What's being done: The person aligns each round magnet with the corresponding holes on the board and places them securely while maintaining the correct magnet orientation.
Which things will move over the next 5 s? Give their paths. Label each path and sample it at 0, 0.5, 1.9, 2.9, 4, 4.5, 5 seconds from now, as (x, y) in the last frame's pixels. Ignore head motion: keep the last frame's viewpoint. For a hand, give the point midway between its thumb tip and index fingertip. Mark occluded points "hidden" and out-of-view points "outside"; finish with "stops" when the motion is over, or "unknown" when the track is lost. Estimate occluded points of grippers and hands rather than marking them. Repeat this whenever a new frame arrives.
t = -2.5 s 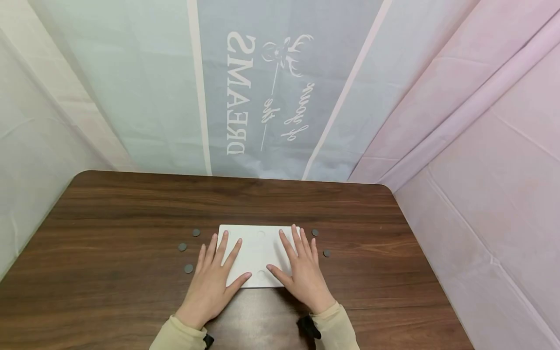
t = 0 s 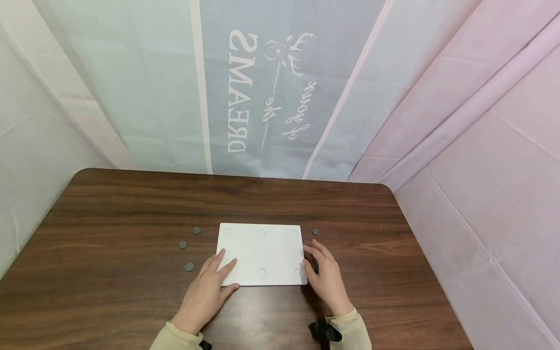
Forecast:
round dark gray magnet: hidden hidden (315, 267) (309, 252) (294, 232) stops
right hand: (308, 257) (317, 266) (319, 271) (314, 255) (300, 234) stops

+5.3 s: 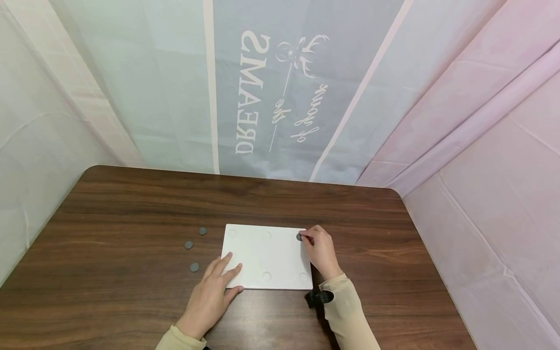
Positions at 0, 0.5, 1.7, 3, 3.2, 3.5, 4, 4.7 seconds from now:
round dark gray magnet: hidden hidden hidden (320, 236) (319, 237) (319, 239) (315, 238) (296, 235)
right hand: (305, 237) (306, 238) (322, 234) (324, 240) (323, 241) (324, 242) (320, 240) (302, 237)

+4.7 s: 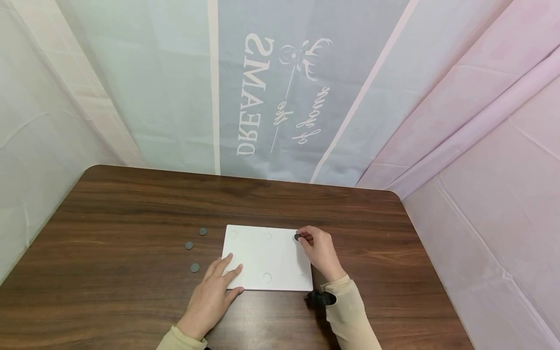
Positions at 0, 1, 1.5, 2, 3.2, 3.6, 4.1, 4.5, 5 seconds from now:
round dark gray magnet: (297, 236) (275, 236) (270, 236) stops
right hand: (303, 238) (280, 237) (274, 236) (272, 236) (272, 237) (273, 239) (274, 240) (276, 241) (293, 245)

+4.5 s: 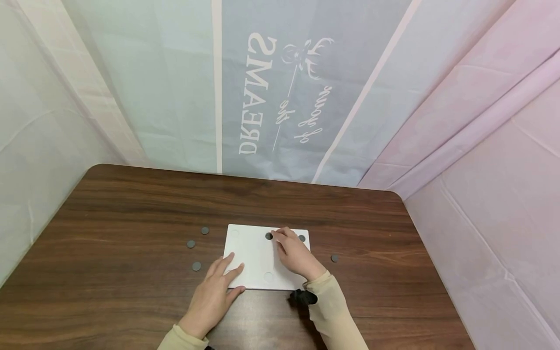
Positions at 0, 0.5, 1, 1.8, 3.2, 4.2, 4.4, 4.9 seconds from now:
round dark gray magnet: (334, 258) (334, 258) hidden hidden (333, 260) (328, 262) (328, 261) (317, 262)
right hand: (277, 240) (294, 244) (316, 246) (331, 257) (338, 263) (334, 265) (333, 264) (324, 265)

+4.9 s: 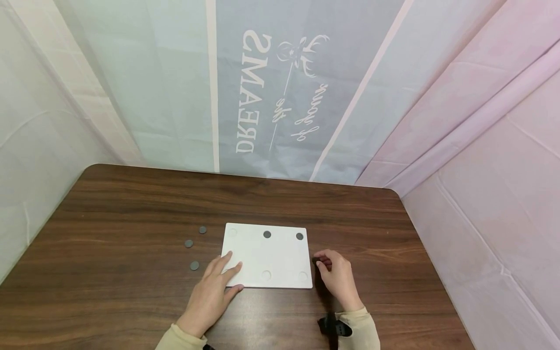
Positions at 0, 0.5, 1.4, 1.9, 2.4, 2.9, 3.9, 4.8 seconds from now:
round dark gray magnet: (315, 260) (307, 265) (303, 274) stops
right hand: (322, 262) (314, 268) (308, 276) (308, 277) (308, 278) (306, 279) (296, 280) (296, 280)

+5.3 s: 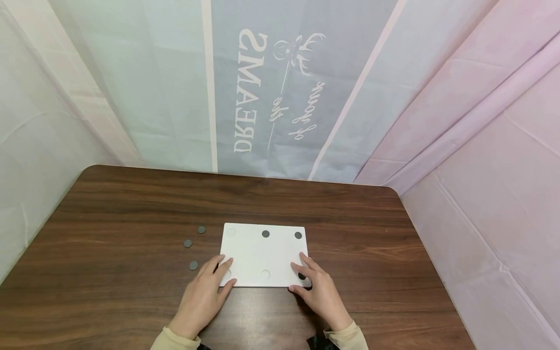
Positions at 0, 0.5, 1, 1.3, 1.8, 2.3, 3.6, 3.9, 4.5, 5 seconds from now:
round dark gray magnet: (201, 229) (201, 229) (201, 229) (201, 229) hidden hidden (225, 232) (229, 231) stops
left hand: (236, 273) (213, 264) (208, 252) (207, 244) (205, 235) (210, 240) (227, 235) (231, 232) stops

